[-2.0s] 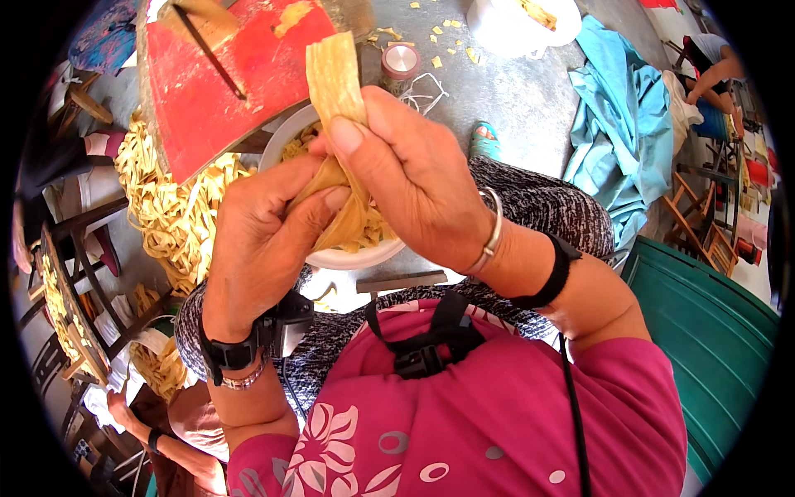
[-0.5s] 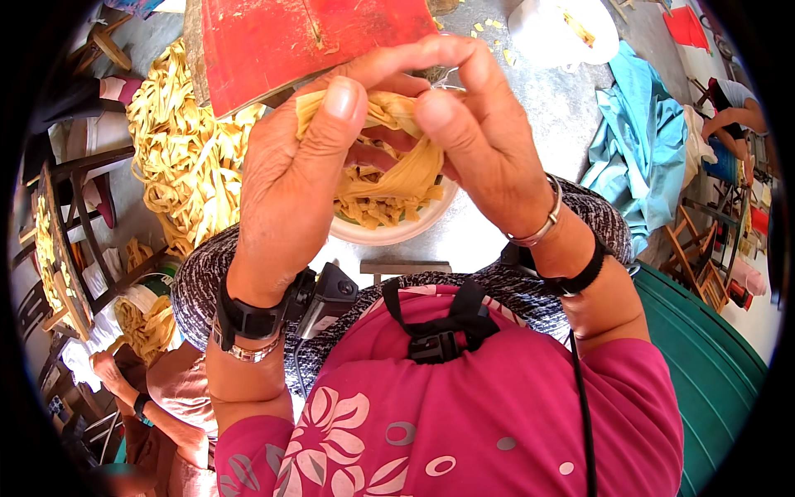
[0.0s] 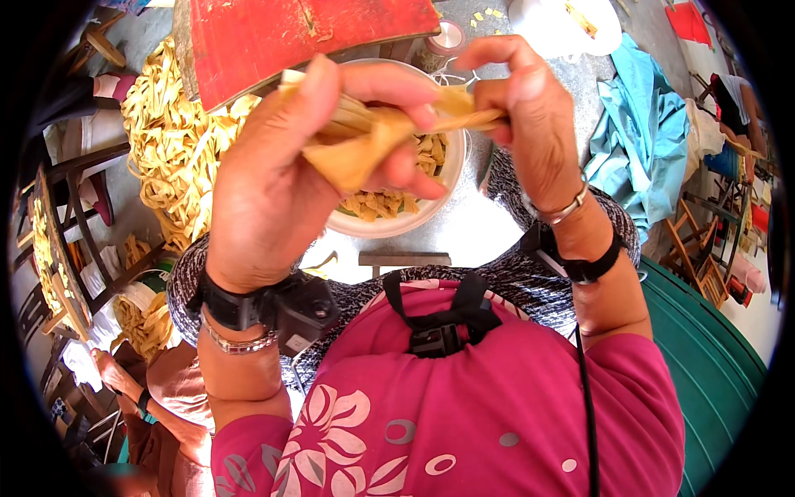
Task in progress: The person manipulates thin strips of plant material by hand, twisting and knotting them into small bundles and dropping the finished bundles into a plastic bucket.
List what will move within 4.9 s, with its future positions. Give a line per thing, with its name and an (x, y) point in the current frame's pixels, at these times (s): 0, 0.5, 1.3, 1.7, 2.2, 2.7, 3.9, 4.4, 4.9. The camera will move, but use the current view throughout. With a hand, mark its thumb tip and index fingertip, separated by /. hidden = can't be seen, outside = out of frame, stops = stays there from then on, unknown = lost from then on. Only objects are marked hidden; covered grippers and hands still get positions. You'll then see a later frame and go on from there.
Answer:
pale yellow plant strip, knotted into a bow: (379, 130) (366, 115) outside outside (413, 152) (409, 105) (466, 126) (452, 168) (402, 123)
left hand: (304, 52)/(422, 94) (311, 45)/(400, 88) outside outside/(224, 7) (390, 94)/(421, 139) (419, 123)/(431, 136) (441, 150)/(459, 141) (441, 124)/(444, 123) (280, 19)/(411, 83)
right hand: (506, 61)/(471, 74) (422, 138)/(418, 149) outside/(458, 13) outside (352, 270)/(357, 256) (417, 132)/(407, 114) (513, 118)/(470, 87) (480, 108)/(464, 46) (544, 85)/(498, 79)

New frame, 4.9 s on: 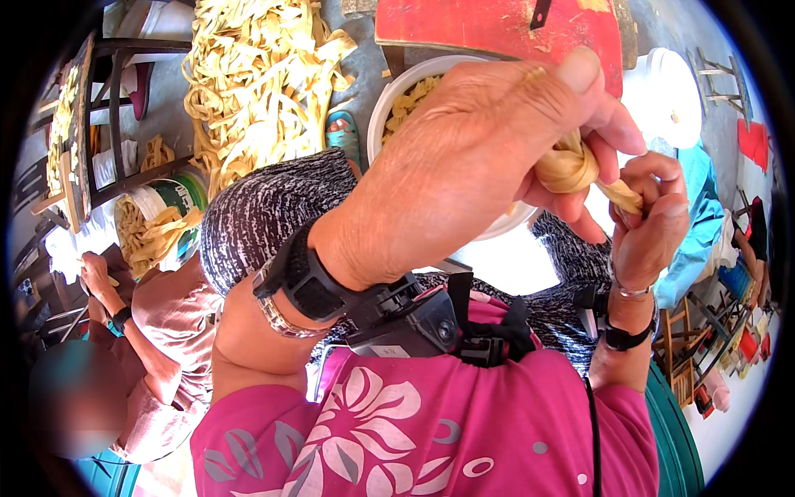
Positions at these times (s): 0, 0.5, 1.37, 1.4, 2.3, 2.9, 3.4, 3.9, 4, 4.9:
pale yellow plant strip, knotted into a bow: (571, 168) (533, 122) outside outside (560, 201) (607, 146) (576, 125) (567, 162) (586, 178) (597, 186)
left hand: (602, 43)/(624, 157) (602, 133)/(574, 150) outside outside (588, 162)/(566, 194) (578, 146)/(572, 153) (548, 147)/(567, 134) (565, 174)/(587, 146) (592, 183)/(591, 132) (619, 141)/(599, 127)
right hand: (676, 196)/(630, 157) (581, 175)/(569, 155) (666, 51)/(664, 62) (664, 39)/(665, 50) (474, 312)/(478, 290) (593, 223)/(600, 205) (594, 145)/(569, 152) (581, 168)/(567, 164) (595, 202)/(586, 172) (675, 194)/(602, 136)

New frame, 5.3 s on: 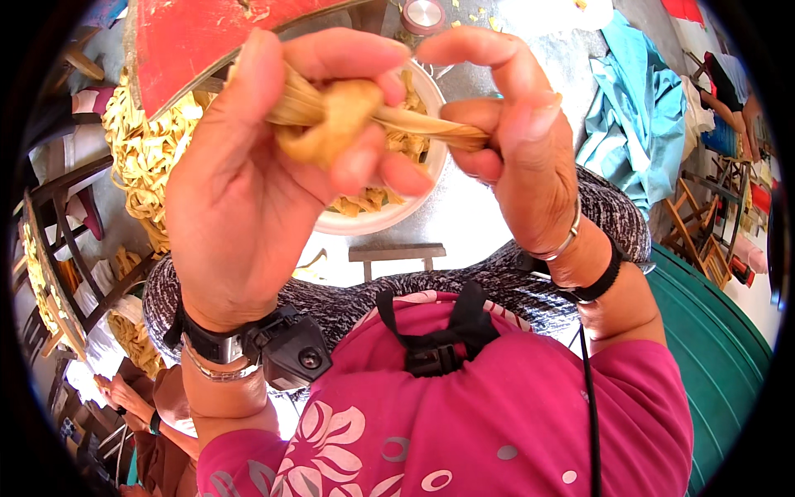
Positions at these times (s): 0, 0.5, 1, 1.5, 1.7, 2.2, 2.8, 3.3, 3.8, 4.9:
pale yellow plant strip, knotted into a bow: (354, 114) (363, 105) (333, 113) (373, 170) (392, 166) (390, 166) (411, 116) (422, 108) (407, 115) (407, 129)
left hand: (246, 35)/(381, 37) (305, 53)/(375, 83) (279, 82)/(299, 71) (333, 193)/(387, 128) (322, 175)/(408, 150) (392, 143)/(446, 134) (398, 124)/(417, 105) (432, 116)/(415, 69) (392, 76)/(407, 82) (421, 115)/(436, 107)
right hand: (558, 97)/(437, 52) (434, 151)/(439, 132) (455, 151)/(452, 142) (510, 86)/(509, 71) (496, 89)/(489, 70) (432, 115)/(393, 82) (414, 134)/(393, 56) (416, 130)/(403, 132) (438, 130)/(438, 132) (428, 137)/(420, 125)

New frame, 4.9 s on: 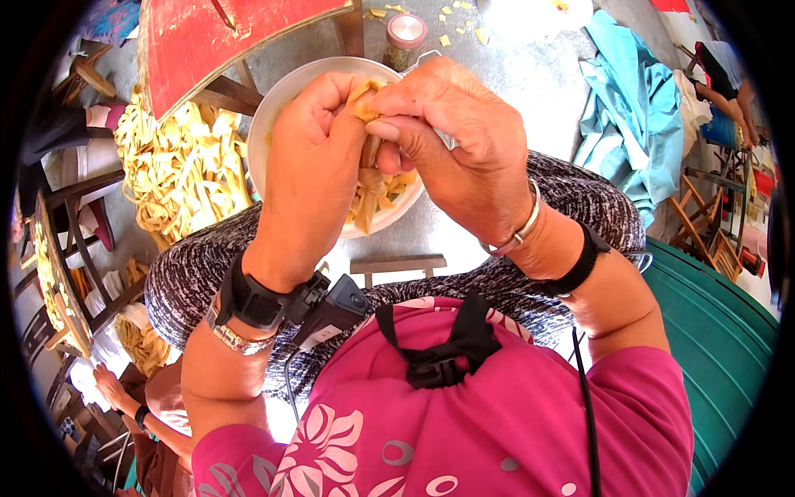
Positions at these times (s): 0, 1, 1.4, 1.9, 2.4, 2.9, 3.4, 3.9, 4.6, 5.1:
pale yellow plant strip, knotted into a bow: (368, 118) (384, 109) (361, 96) (380, 121) (391, 120) (393, 109) (421, 90) (413, 76) (354, 67) outside
left hand: (380, 105)/(396, 98) (398, 129)/(382, 94) (361, 111)/(355, 89) (379, 123)/(374, 108) (404, 139)/(392, 112) (398, 122)/(389, 102) (405, 122)/(410, 69) (379, 119)/(365, 34) (314, 83)/(305, 39) outside
right hand: (387, 123)/(375, 111) (387, 109)/(400, 98) (381, 105)/(386, 95) (393, 93)/(387, 101) (404, 96)/(398, 108) (403, 91)/(398, 106) (442, 39)/(439, 58) (442, 9)/(416, 81) (373, 35)/(362, 48) outside

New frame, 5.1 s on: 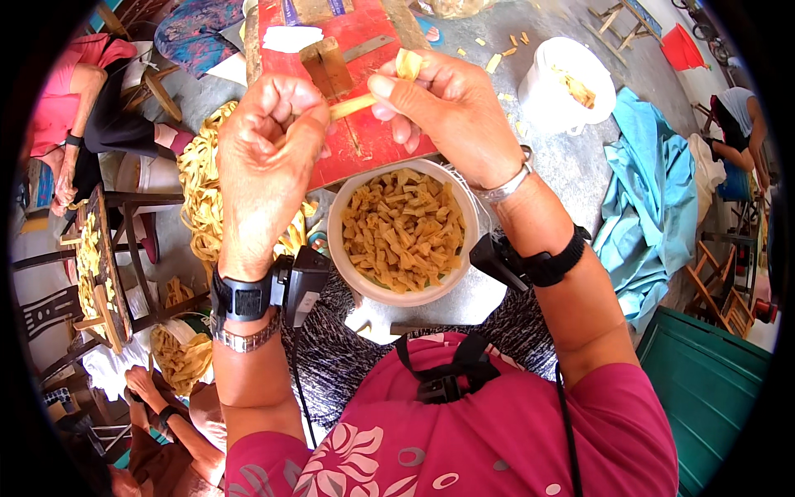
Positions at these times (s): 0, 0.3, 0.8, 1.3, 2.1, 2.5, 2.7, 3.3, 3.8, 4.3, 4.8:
pale yellow plant strip, knotted into a bow: (356, 104) (347, 104) (344, 165) stops
long flat yellow plant strip: hidden hidden hidden hidden hidden (270, 243) (216, 224) (259, 319) (397, 300) (448, 272) (466, 283)
left hand: (322, 110)/(321, 104) (327, 107)/(328, 105) (267, 116)/(288, 120) (279, 255)/(278, 251) (320, 275)/(316, 276) (262, 253)/(270, 256) (206, 228)/(216, 217) (192, 277)/(201, 281) (307, 305)/(314, 291) (326, 281)/(331, 268) (332, 281)/(339, 270)
right hand: (378, 85)/(377, 97) (366, 95)/(385, 96) (397, 178)/(438, 166) (446, 247)/(453, 223) (426, 267)/(427, 247) (419, 273)/(422, 252) (417, 278)/(417, 255) (354, 280)/(333, 307) (469, 191)/(440, 200) (575, 164)/(542, 163) (645, 182)/(600, 197)

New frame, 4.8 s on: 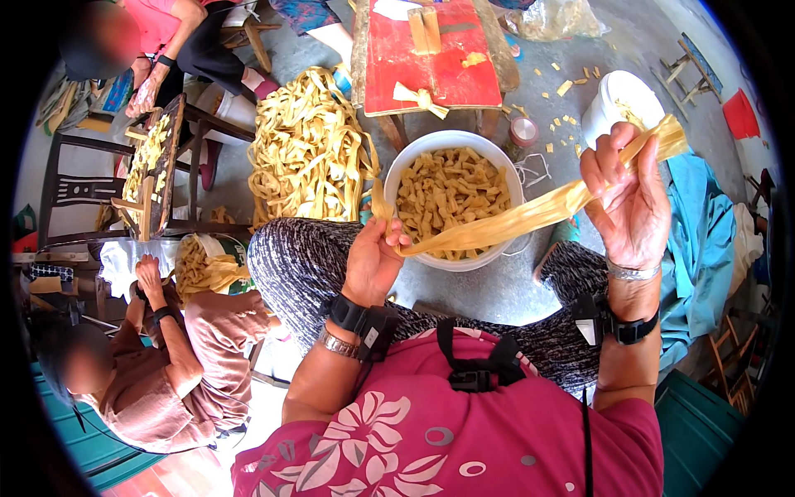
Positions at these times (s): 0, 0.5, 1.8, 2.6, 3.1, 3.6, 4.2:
long flat yellow plant strip: (503, 224) (478, 242) (485, 161) (473, 174) (460, 173) (445, 172) (456, 174)
left hand: (378, 218)/(388, 210) (454, 199)/(493, 220) (490, 166)/(486, 145) (489, 177)/(495, 138) (432, 117)/(492, 142) (421, 123)/(472, 152) (442, 153)/(445, 153)
right hand: (662, 140)/(620, 137) (520, 197)/(495, 217) (497, 155)/(488, 171) (490, 156)/(471, 173) (504, 160)/(507, 175) (485, 200)/(481, 201) (472, 190)/(482, 205)

